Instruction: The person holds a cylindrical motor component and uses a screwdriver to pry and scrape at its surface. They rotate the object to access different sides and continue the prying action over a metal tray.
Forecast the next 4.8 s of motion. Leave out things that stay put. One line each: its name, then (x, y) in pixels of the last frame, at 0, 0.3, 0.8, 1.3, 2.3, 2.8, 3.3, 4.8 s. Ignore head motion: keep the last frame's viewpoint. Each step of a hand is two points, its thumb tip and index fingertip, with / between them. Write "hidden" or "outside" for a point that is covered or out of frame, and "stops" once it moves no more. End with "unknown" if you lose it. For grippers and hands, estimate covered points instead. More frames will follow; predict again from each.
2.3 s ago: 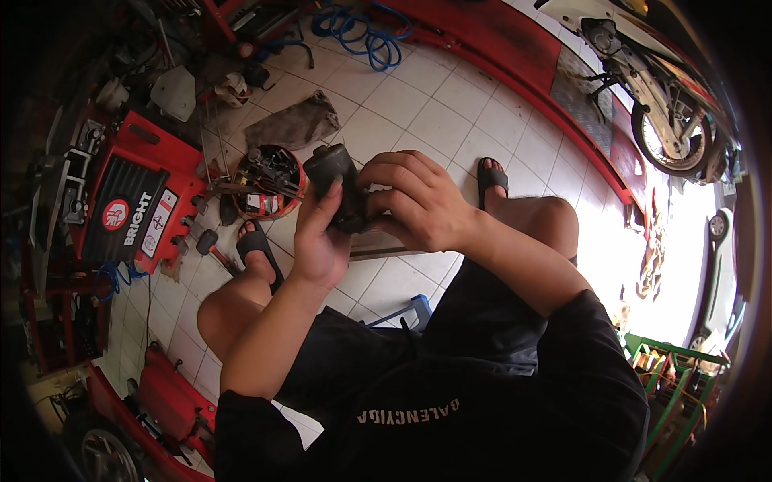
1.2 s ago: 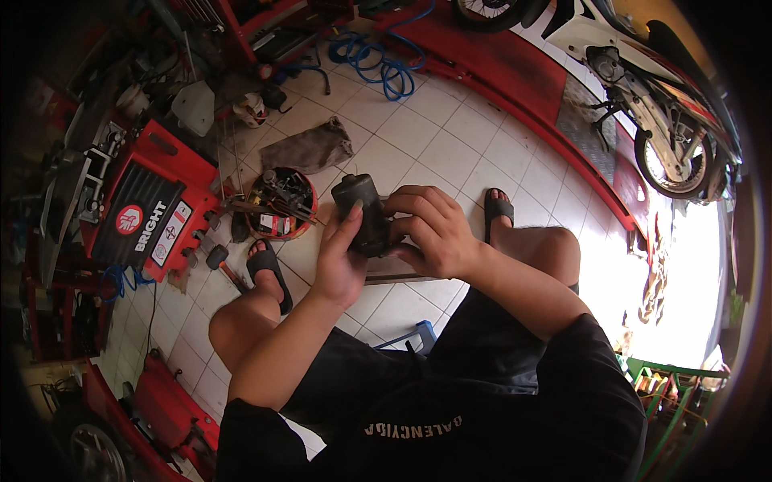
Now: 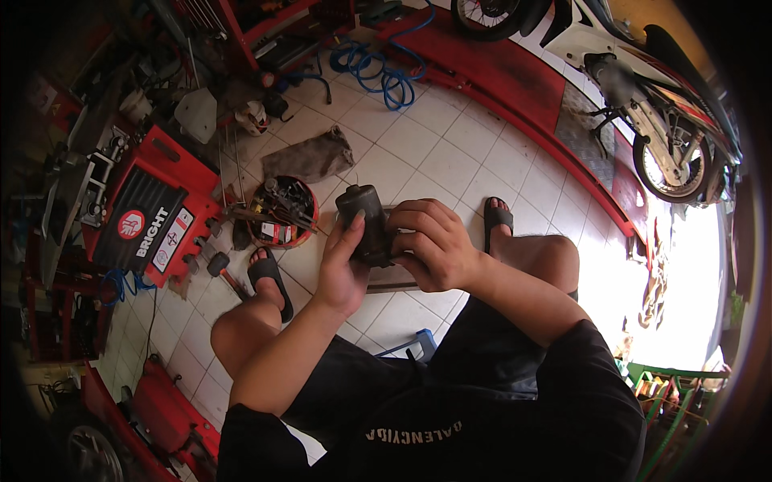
left hand: (352, 216)/(368, 201) (355, 217)/(368, 202) (361, 218)/(368, 201) (363, 217)/(368, 197) (353, 211)/(368, 199) (355, 212)/(373, 202) (355, 211)/(374, 201) (340, 204)/(366, 198)
right hand: (398, 259)/(401, 242) (397, 257)/(401, 240) (398, 256)/(402, 238) (400, 256)/(404, 239) (396, 250)/(399, 234) (399, 254)/(402, 239) (400, 253)/(404, 238) (410, 225)/(414, 202)

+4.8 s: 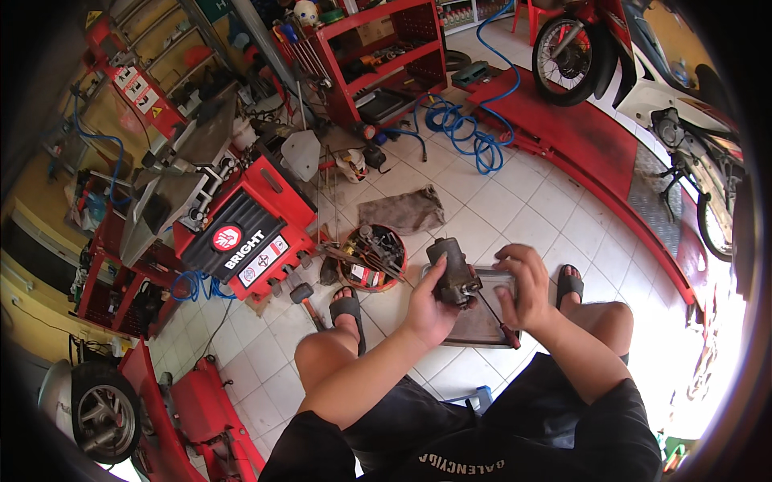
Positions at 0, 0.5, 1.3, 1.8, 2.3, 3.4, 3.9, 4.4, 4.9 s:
dark cylindrical starter motor: (454, 271) (413, 250) (405, 239) (373, 226) (365, 229) (382, 236) (384, 242) (388, 244) (393, 246)
long screwdriver with dark red handle: (499, 323) (497, 316) (503, 298) (480, 232) (479, 264) (482, 286) (477, 293) (477, 301) (478, 307)
left hand: (439, 259)/(460, 257) (404, 235)/(424, 238) (397, 226)/(416, 228) (380, 209)/(381, 216) (375, 211)/(369, 214) (400, 231)/(389, 226) (401, 239)/(390, 232) (403, 242)/(392, 236) (408, 248)/(399, 239)
right hand: (495, 284)/(501, 265) (497, 336)/(507, 321) (508, 311)/(509, 307) (527, 268)/(517, 242) (540, 291)/(525, 264) (537, 305)/(521, 285) (526, 311)/(518, 285) (521, 324)/(518, 304) (521, 332)/(518, 315)

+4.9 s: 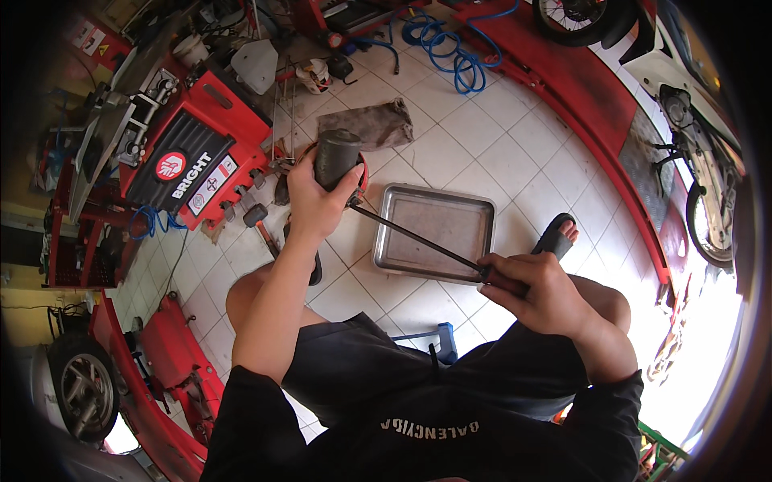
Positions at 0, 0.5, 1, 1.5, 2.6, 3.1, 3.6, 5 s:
dark cylindrical starter motor: (339, 166) (339, 167) (338, 167) (335, 165) (304, 165) (333, 187) (365, 209) (416, 243)
long screwdriver with dark red handle: (442, 249) (443, 251) (443, 251) (448, 239) (421, 234) (453, 227) (538, 278) (495, 325)
left hand: (358, 169)/(348, 157) (357, 169)/(347, 158) (355, 170)/(345, 158) (355, 161)/(343, 151) (299, 144)/(314, 147) (332, 164)/(347, 169) (370, 201)/(387, 195) (426, 238)/(436, 237)
right hand: (492, 290)/(490, 267) (492, 291)/(490, 269) (492, 290)/(489, 269) (500, 277)/(496, 244) (419, 251)/(427, 246) (426, 237)/(432, 234) (417, 274)/(427, 256) (423, 295)/(434, 281)

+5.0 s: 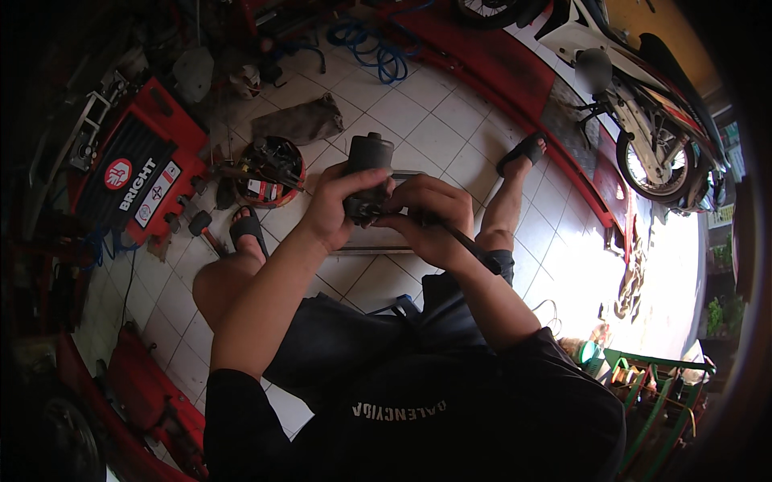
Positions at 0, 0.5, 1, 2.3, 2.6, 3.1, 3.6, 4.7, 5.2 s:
dark cylindrical starter motor: (368, 178) (373, 184) (376, 187) (373, 186) (373, 187) (373, 186) (371, 185) (356, 186) (337, 186)
long screwdriver with dark red handle: (456, 235) (452, 245) (442, 238) (448, 270) (442, 268) (452, 278) (443, 296) (452, 223) (407, 283)
left hand: (377, 170)/(384, 172) (381, 172)/(387, 179) (380, 172)/(395, 182) (381, 171)/(388, 179) (379, 169)/(392, 177) (378, 169)/(390, 178) (376, 172)/(390, 178) (355, 174)/(378, 169) (347, 187)/(353, 158)
right hand: (382, 224)/(391, 205) (382, 229)/(395, 208) (382, 234)/(399, 210) (387, 226)/(397, 205) (386, 225)/(398, 205) (388, 226)/(397, 205) (390, 221)/(394, 201) (417, 255)/(416, 269) (413, 316)/(416, 324)

